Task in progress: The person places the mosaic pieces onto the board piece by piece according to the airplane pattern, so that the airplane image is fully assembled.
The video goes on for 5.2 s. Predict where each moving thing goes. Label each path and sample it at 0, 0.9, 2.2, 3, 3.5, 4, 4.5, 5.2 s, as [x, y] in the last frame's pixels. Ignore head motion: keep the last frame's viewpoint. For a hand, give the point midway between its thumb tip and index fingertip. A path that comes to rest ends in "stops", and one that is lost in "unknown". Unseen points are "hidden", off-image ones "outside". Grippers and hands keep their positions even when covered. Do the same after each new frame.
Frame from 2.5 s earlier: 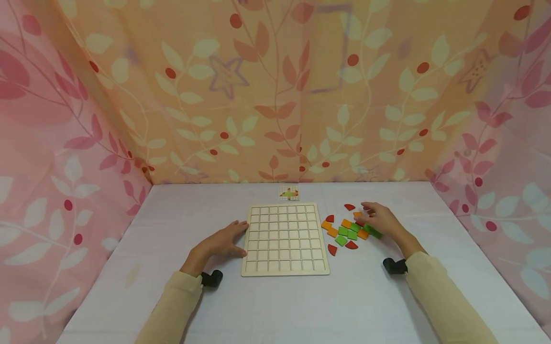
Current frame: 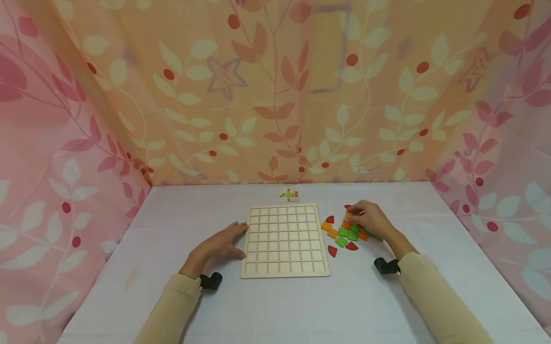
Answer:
orange square tile: [350, 215] [333, 219] [316, 231] [313, 234] stops
right hand: [347, 216] [331, 219] [313, 232] [310, 237] [309, 237] [309, 237] [309, 236] [324, 225]

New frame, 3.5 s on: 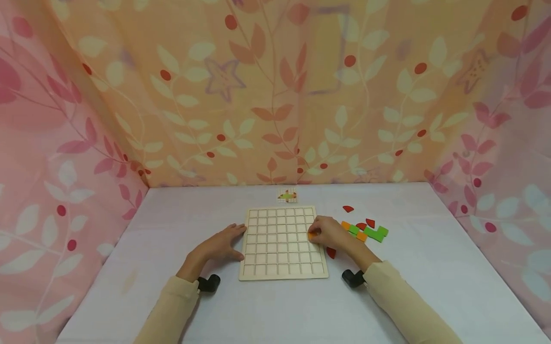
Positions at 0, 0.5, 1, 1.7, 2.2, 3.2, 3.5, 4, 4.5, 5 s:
right hand: [308, 239] [308, 238] [308, 237] [323, 226] [336, 214] [343, 211] stops

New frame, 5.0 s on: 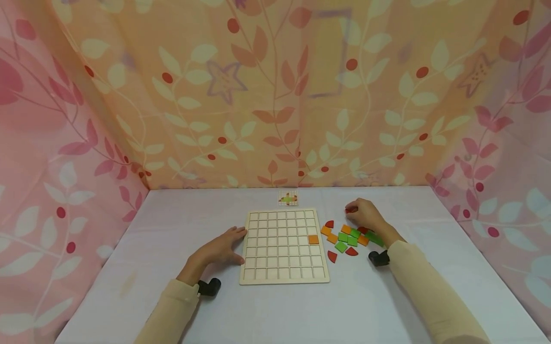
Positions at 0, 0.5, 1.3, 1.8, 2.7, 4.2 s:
red quarter-circle tile: [351, 209] [346, 210] [335, 213] [329, 214] [317, 220] [312, 225]
right hand: [345, 213] [341, 213] [332, 215] [326, 216] [312, 224] [306, 232]

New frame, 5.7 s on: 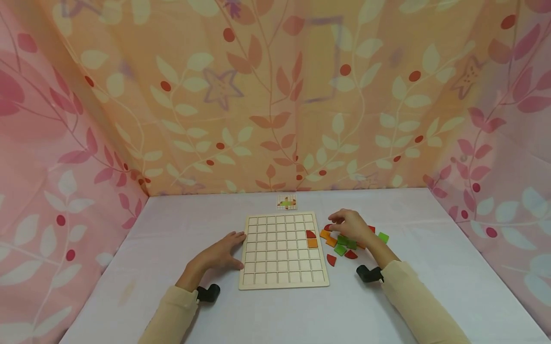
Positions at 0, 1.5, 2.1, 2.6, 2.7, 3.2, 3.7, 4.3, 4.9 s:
right hand: [328, 224] [357, 233] [361, 234] [360, 236] [360, 236] [358, 232] [365, 234] stops

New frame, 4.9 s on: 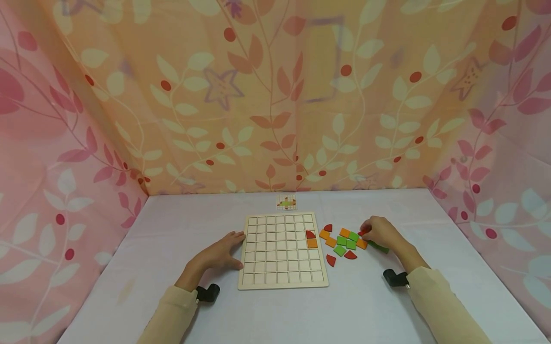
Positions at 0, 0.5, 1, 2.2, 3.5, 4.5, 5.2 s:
red quarter-circle tile: [365, 230] [363, 229] [363, 229] [345, 230] [324, 238] [313, 250] [313, 252]
right hand: [361, 237] [360, 236] [359, 235] [342, 232] [320, 242] [310, 255] [310, 257]

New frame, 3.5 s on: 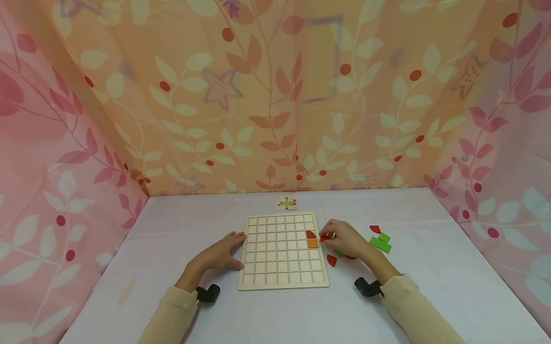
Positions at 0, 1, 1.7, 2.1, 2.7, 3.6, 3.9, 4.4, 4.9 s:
red quarter-circle tile: [325, 238] [313, 250] stops
right hand: [320, 242] [310, 255] [311, 257] [310, 257] [308, 254] [314, 240] [319, 236] [323, 237] [339, 230]

